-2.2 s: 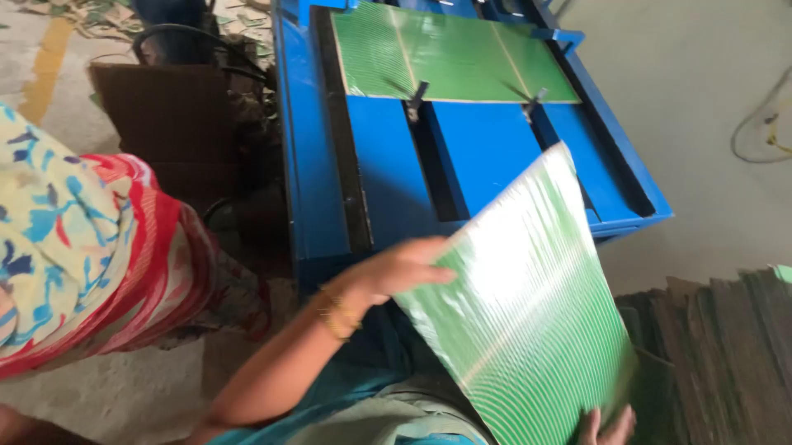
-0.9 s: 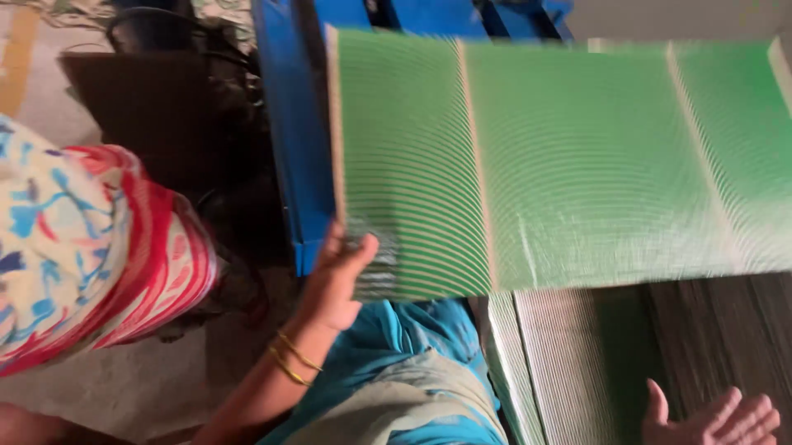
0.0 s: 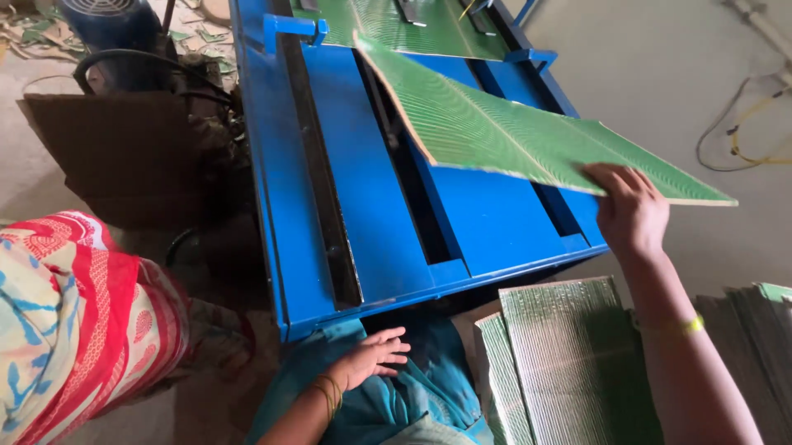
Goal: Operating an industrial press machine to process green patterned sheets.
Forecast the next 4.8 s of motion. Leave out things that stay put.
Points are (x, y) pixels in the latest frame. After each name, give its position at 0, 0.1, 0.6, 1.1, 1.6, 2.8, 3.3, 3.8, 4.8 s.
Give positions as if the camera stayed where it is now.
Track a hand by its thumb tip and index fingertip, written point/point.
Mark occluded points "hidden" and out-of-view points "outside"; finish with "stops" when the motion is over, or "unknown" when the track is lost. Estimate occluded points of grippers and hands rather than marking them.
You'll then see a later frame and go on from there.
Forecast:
green patterned sheet: (520, 138) (510, 127) (451, 111) (420, 51) stops
green patterned sheet: (575, 365) (575, 365) (575, 365) (575, 365) (531, 352) (562, 394) (573, 376) (541, 350) (532, 305)
left hand: (395, 343)/(401, 334) (396, 341)/(401, 330) (396, 342)/(403, 334) (394, 340)/(403, 329) (468, 341)/(473, 318) (517, 326)/(508, 319) (432, 308)/(446, 297) (352, 321)/(381, 289) (400, 345)/(410, 350)
right hand: (606, 193)/(589, 173) (580, 164)/(563, 151) (483, 185)/(459, 155) (551, 292)/(553, 268) (540, 366)/(564, 357) (563, 400)/(593, 386) (516, 391)/(567, 339) (580, 351)/(561, 324) (595, 359)/(583, 326)

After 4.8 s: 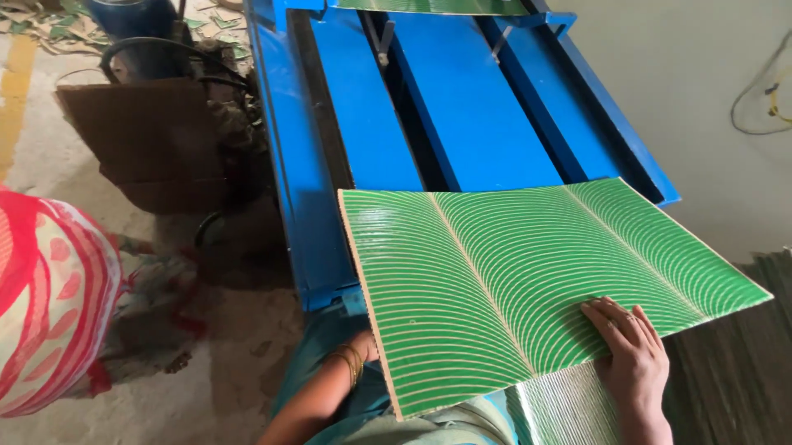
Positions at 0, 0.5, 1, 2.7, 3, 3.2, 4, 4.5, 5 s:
green patterned sheet: (532, 278) (565, 251) (475, 108) (397, 44) stops
green patterned sheet: (567, 408) (567, 408) (567, 408) hidden (532, 363) (537, 364) (590, 377) (591, 329) (546, 432)
left hand: (405, 329)/(415, 333) (398, 337)/(409, 335) (406, 333)/(411, 324) (477, 329)/(469, 305) (474, 299)/(453, 275) (491, 301)/(481, 296) (494, 292)/(491, 292) (472, 257)/(473, 241) (410, 354)/(424, 348)
right hand: (600, 336)/(587, 304) (633, 298)/(630, 286) (536, 156)/(515, 133) unknown

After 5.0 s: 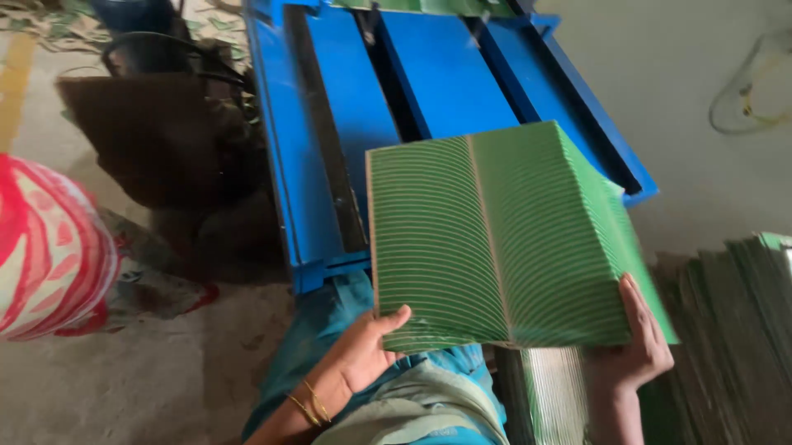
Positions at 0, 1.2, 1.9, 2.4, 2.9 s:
green patterned sheet: (507, 241) (498, 78) (468, 135) (457, 131) (457, 131)
green patterned sheet: (557, 396) (557, 396) (557, 396) (557, 396) (585, 366)
left hand: (406, 309)/(420, 307) (382, 325)/(393, 306) (393, 326)/(402, 315) stops
right hand: (619, 303)/(625, 282) (536, 136)/(522, 114) (529, 228)/(500, 192) (503, 340)/(551, 316) (542, 345)/(552, 330)

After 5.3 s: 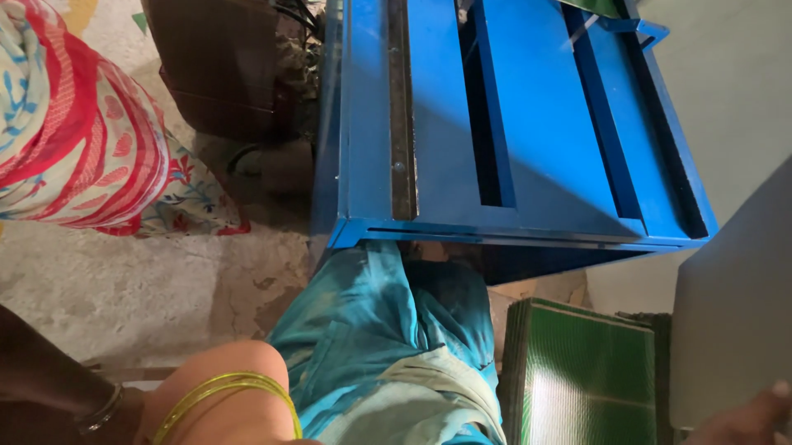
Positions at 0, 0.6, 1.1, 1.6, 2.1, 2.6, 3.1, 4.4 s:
green patterned sheet: (736, 315) (648, 126) (543, 89) (548, 112) outside stops
green patterned sheet: (588, 377) (588, 377) (588, 377) (588, 377) (588, 377) (588, 377) (607, 394) (651, 281)
right hand: (771, 390)/(756, 376) (697, 203)/(695, 186) (560, 148)/(543, 125) (545, 214)/(531, 175) (530, 318)/(576, 309) (515, 357)/(540, 338) (513, 376)/(538, 356) (574, 390)/(605, 329)

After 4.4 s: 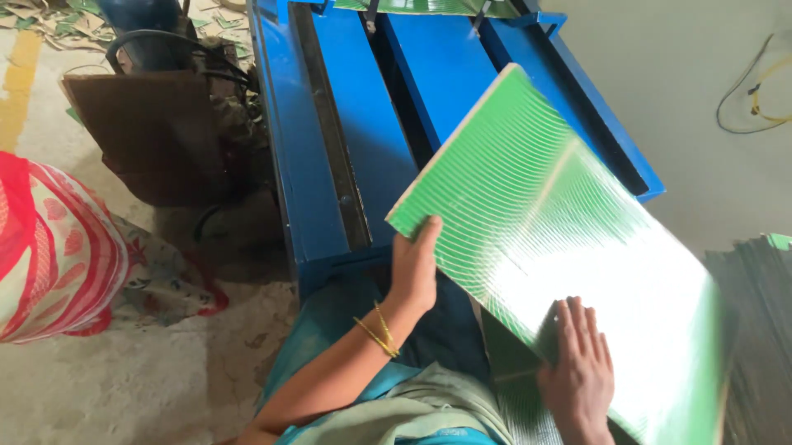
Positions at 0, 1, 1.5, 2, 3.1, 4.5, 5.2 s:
green patterned sheet: (569, 260) (565, 229) (545, 128) (451, 63) (416, 1) stops
green patterned sheet: (514, 383) (514, 383) (514, 383) (514, 383) (514, 383) (547, 257) (526, 246)
left hand: (436, 221)/(444, 214) (388, 284)/(434, 303) (407, 315)/(412, 313) (405, 317)/(410, 311) (389, 291)/(397, 286) (370, 257)/(411, 257) (393, 306)/(404, 299)
right hand: (553, 365)/(566, 301) (596, 305)/(592, 283) (596, 231)/(582, 204) (498, 144)/(476, 119) (481, 342)/(511, 318) (579, 315)/(567, 295) (579, 298)/(578, 288)

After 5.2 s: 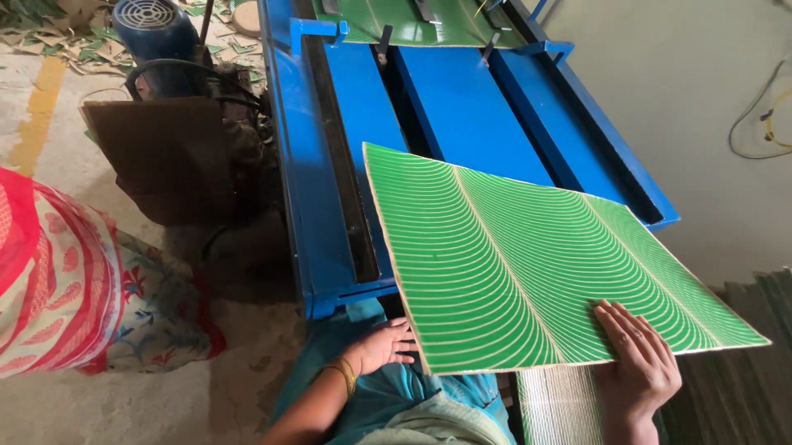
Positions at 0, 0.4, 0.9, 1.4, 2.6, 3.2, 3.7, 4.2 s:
green patterned sheet: (544, 266) (539, 266) (516, 253) (560, 247) (472, 142) stops
green patterned sheet: (559, 405) (559, 405) (559, 405) (559, 405) (559, 405) (559, 405) (664, 232) (533, 274)
left hand: (407, 325)/(418, 318) (410, 325)/(421, 321) (403, 322)/(416, 323) (407, 324)/(419, 322) (390, 314)/(402, 310) (397, 303)/(404, 295) (428, 317)/(441, 308) (406, 287)/(438, 279)
right hand: (602, 320)/(600, 309) (592, 318)/(585, 299) (573, 319)/(569, 287) (633, 299)/(629, 283) (513, 236)/(516, 215) (523, 374)/(537, 341) (658, 324)/(666, 293) (554, 359)/(534, 323)

